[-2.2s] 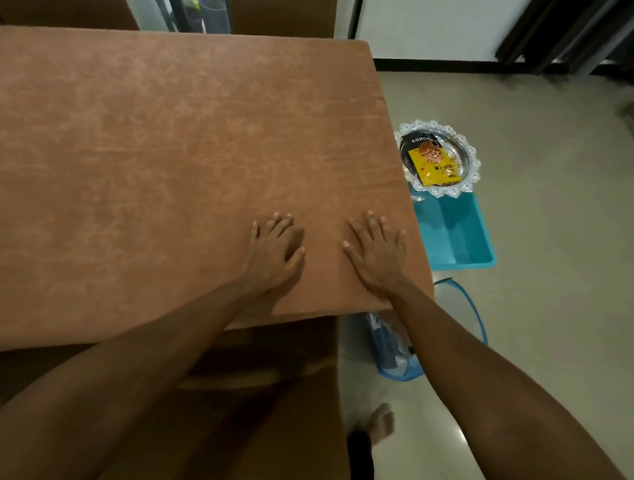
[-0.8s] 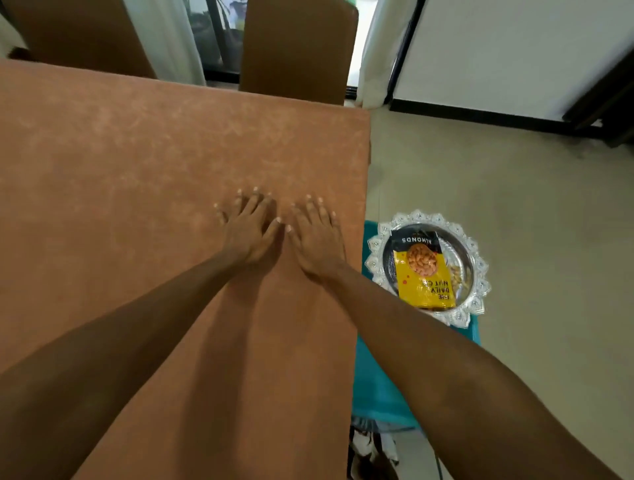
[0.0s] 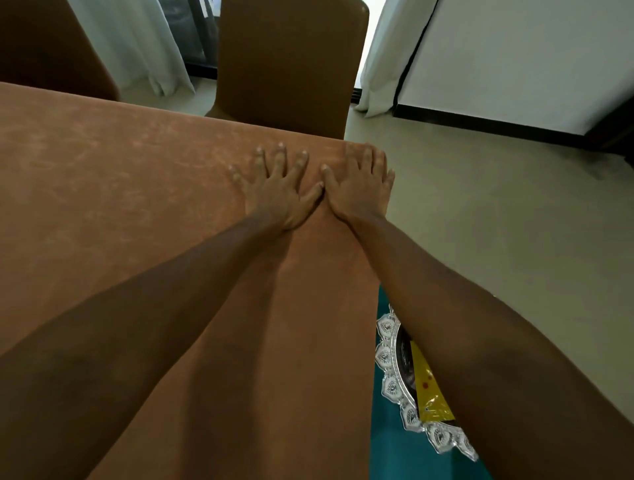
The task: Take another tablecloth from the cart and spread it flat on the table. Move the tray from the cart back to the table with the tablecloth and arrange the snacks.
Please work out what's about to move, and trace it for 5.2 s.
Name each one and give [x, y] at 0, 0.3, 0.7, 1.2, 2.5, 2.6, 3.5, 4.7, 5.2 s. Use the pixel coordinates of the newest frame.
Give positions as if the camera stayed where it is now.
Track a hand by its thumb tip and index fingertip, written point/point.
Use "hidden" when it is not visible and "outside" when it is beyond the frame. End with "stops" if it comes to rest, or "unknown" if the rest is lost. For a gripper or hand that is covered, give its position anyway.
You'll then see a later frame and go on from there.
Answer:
ornate silver pedestal tray: [414, 378] [414, 378] [414, 378] [414, 378] [414, 378] [414, 378] [477, 381] hidden hidden
yellow and black almond packet: [426, 384] [426, 384] [426, 384] [426, 384] [426, 384] [426, 384] [456, 368] outside hidden
handful of loose nuts: [488, 369] [488, 369] [488, 369] [488, 369] [488, 369] [488, 369] [506, 389] hidden hidden
left hand: [321, 182]/[301, 150] [329, 213]/[314, 180] [408, 396]/[386, 339] outside outside outside/[423, 475] [415, 361]/[396, 332] unknown
right hand: [328, 166]/[353, 146] [324, 171]/[355, 144] [322, 224]/[341, 196] [315, 428]/[317, 366] outside outside [536, 404]/[550, 392] unknown

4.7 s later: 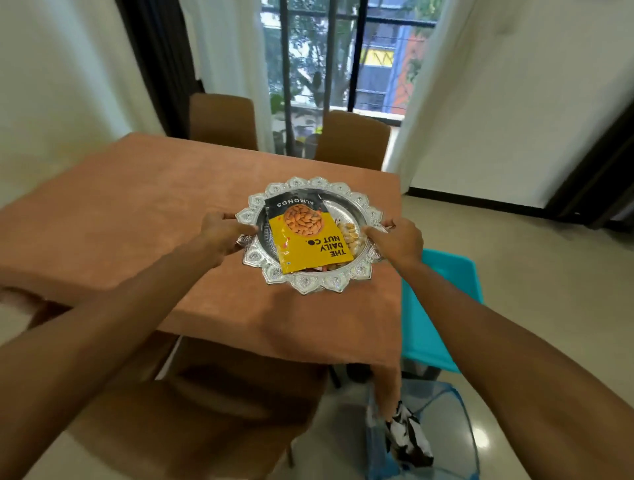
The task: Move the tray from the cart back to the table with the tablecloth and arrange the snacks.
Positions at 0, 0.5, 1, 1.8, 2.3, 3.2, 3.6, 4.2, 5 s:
ornate silver pedestal tray: [312, 234] [143, 237] [169, 206] [207, 174] [208, 172] [202, 169] stops
yellow and black almond packet: [306, 232] [150, 234] [174, 208] [212, 177] [212, 175] [202, 170] [210, 173] [193, 162] [175, 155]
handful of loose nuts: [352, 239] [190, 239] [209, 211] [238, 182] [238, 180] [228, 173] [235, 176] [233, 182] [228, 200]
left hand: [259, 230]/[246, 217] [89, 232]/[76, 222] [125, 206]/[115, 198] [177, 171]/[175, 164] [175, 166]/[170, 157] [187, 166]/[190, 159] [204, 172]/[198, 161] [188, 165]/[188, 162] [167, 157]/[169, 154]
right hand: [363, 226]/[377, 229] [209, 229]/[221, 236] [223, 202]/[235, 204] [246, 175]/[257, 179] [247, 175]/[263, 177] [218, 179]/[222, 178] [222, 182]/[224, 190] [224, 187]/[223, 189] [205, 169]/[208, 165]

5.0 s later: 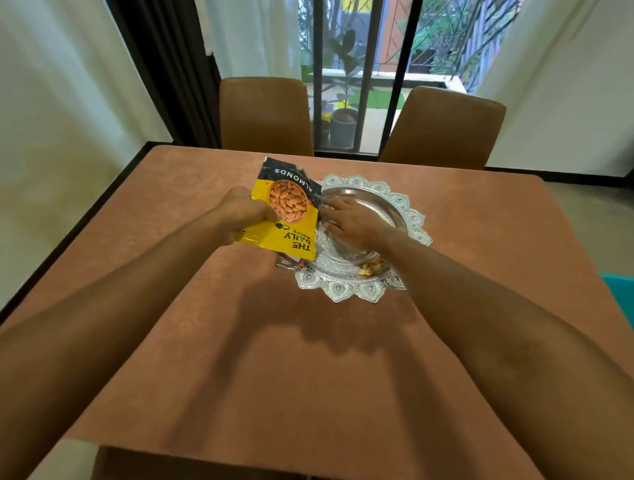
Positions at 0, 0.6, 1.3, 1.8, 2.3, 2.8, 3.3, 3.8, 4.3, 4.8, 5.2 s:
yellow and black almond packet: [285, 210] [298, 209] [335, 212] stops
handful of loose nuts: [369, 267] [369, 268] [366, 266] [371, 265] [375, 271] [362, 273] [364, 272] [368, 270] [340, 242] [323, 244] [309, 246]
left hand: [278, 218]/[275, 209] [289, 216]/[287, 209] [318, 215]/[327, 170] [370, 267]/[365, 247] [384, 273]/[370, 279] [359, 267]/[352, 280] [364, 268]/[353, 275] [363, 261]/[344, 276] [345, 218]/[343, 226] [329, 213]/[346, 220] [315, 229]/[319, 227]
right hand: [326, 222]/[320, 210] [372, 244]/[376, 250] [370, 248]/[363, 242] [383, 249]/[370, 249] [375, 258]/[373, 258] [364, 262]/[373, 268] [363, 258]/[383, 266] [354, 247]/[378, 262] [355, 198]/[367, 229] [308, 208]/[335, 237] [340, 189]/[335, 219]

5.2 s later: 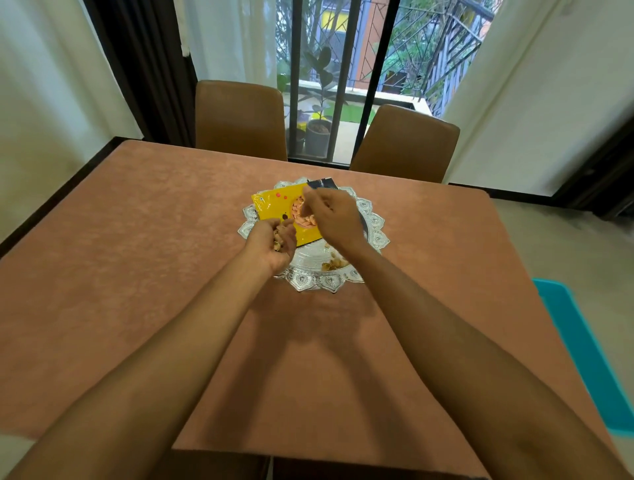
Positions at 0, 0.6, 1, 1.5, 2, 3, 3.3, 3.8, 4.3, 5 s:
handful of loose nuts: [278, 240] [266, 245] hidden hidden hidden hidden [283, 244] [266, 244] [248, 244] hidden
left hand: [284, 224]/[288, 222] [273, 217]/[270, 227] [281, 223]/[274, 230] [272, 216]/[269, 232] [304, 235]/[284, 243] [302, 212]/[286, 235] [290, 227]/[290, 232] [282, 217]/[293, 223] [252, 232]/[255, 229] [287, 220]/[271, 248]
right hand: [307, 186]/[302, 214] [329, 248]/[334, 263] [318, 239]/[310, 233] [321, 251]/[322, 261] [315, 262]/[320, 271] [319, 222]/[331, 239] [289, 197]/[305, 220] [258, 214]/[278, 234] [274, 196]/[270, 215] [334, 252]/[331, 261]

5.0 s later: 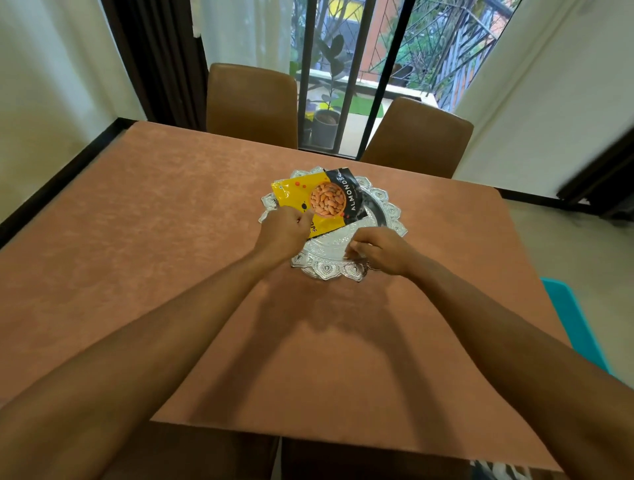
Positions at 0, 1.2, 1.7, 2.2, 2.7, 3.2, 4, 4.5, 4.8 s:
yellow and black almond packet: [319, 202] [319, 202] [319, 202] [319, 202] [319, 202] [319, 202] [319, 202] [322, 206] [335, 221]
handful of loose nuts: hidden hidden hidden hidden [285, 248] [292, 247] [300, 245] hidden hidden
left hand: [311, 208]/[295, 236] [322, 209]/[305, 232] [288, 252]/[286, 258] [264, 237]/[279, 246] [291, 230]/[287, 236] [299, 231]/[295, 233] [308, 228]/[307, 236] [270, 200]/[270, 214] [273, 196]/[271, 212]
right hand: [355, 242]/[352, 252] [321, 245]/[350, 259] [271, 202]/[299, 238] [252, 241]/[271, 262] [345, 239]/[351, 248] [350, 262]/[337, 260] [313, 230]/[308, 227] [293, 225]/[303, 195] [314, 246]/[328, 227]

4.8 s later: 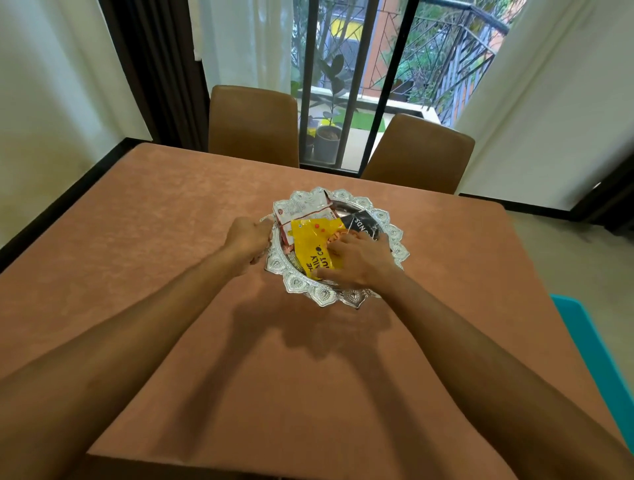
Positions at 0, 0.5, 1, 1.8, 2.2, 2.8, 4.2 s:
small red and white snack packet: [305, 212] [293, 218] [310, 185] [348, 230] [364, 226] [350, 243] [350, 243]
left hand: [270, 218]/[267, 236] [255, 230]/[247, 259] [259, 222]/[248, 249] [260, 232]/[251, 257] [279, 220]/[262, 241] [280, 221]/[267, 243] [275, 222]/[268, 244]
right hand: [312, 270]/[327, 248] [296, 231]/[286, 198] [322, 183]/[327, 181] [301, 251]/[305, 243] [311, 249]/[323, 251] [293, 225]/[291, 218] [308, 216]/[302, 218]

